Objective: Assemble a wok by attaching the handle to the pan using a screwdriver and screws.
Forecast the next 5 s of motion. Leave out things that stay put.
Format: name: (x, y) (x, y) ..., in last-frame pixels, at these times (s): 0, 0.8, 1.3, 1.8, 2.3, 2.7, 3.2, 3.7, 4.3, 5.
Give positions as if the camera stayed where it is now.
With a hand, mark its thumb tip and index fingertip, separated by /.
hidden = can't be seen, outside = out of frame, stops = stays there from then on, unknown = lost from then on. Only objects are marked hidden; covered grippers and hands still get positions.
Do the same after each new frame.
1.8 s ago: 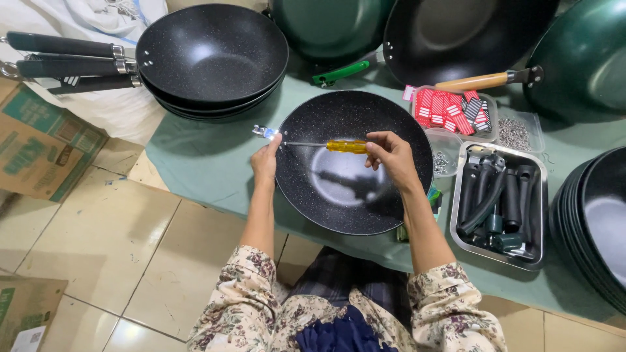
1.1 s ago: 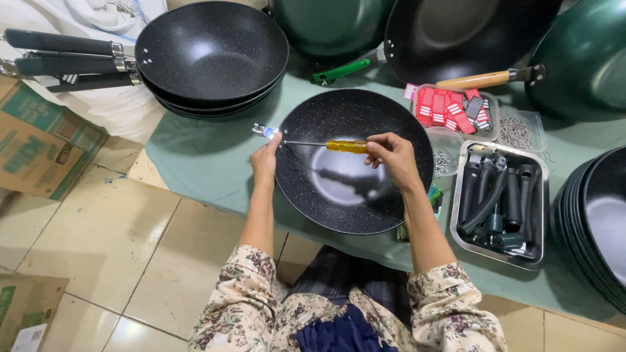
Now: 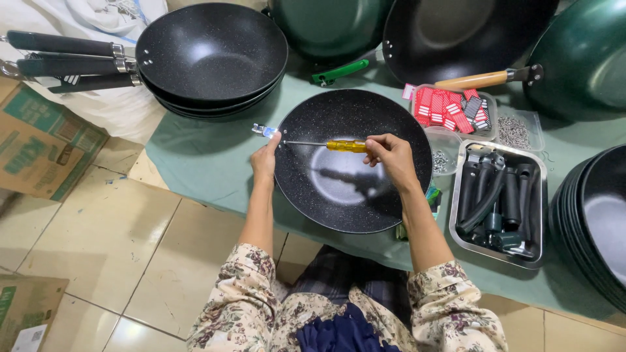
right hand: (366, 144)/(368, 140) (367, 141)/(365, 142) (368, 144)/(366, 145) (367, 158)/(367, 144) (365, 149)/(366, 143) (367, 144)/(368, 140) stops

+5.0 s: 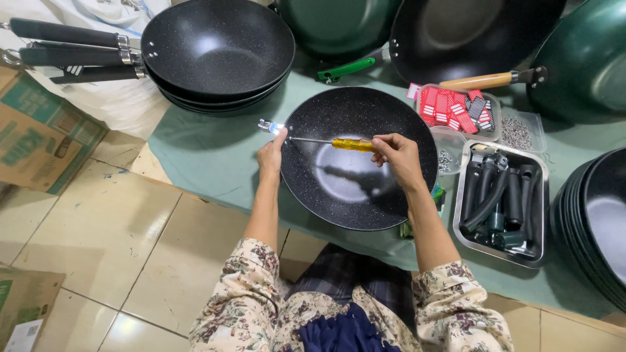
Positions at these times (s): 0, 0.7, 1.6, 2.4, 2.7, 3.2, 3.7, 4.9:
right hand: (373, 142)/(374, 139) (373, 148)/(376, 138) (369, 150)/(373, 139) (368, 153)/(371, 143) (371, 144)/(371, 142) (369, 157)/(371, 144) (369, 153)/(374, 141) (370, 150)/(373, 141)

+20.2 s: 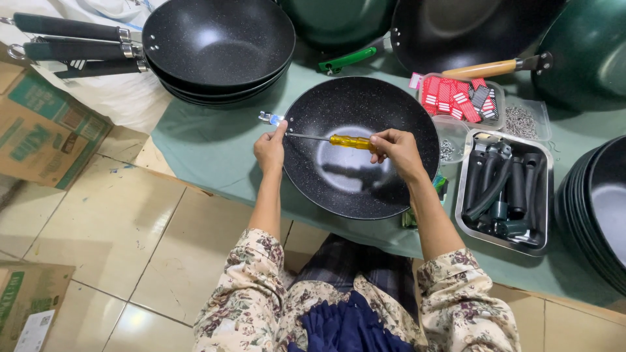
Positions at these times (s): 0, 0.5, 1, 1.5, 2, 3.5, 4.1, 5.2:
right hand: (370, 140)/(371, 137) (368, 144)/(370, 135) (367, 143)/(370, 137) (372, 141)/(373, 130) (371, 133)/(370, 138) (372, 136)/(374, 130) (373, 138)/(376, 124) (369, 144)/(372, 137)

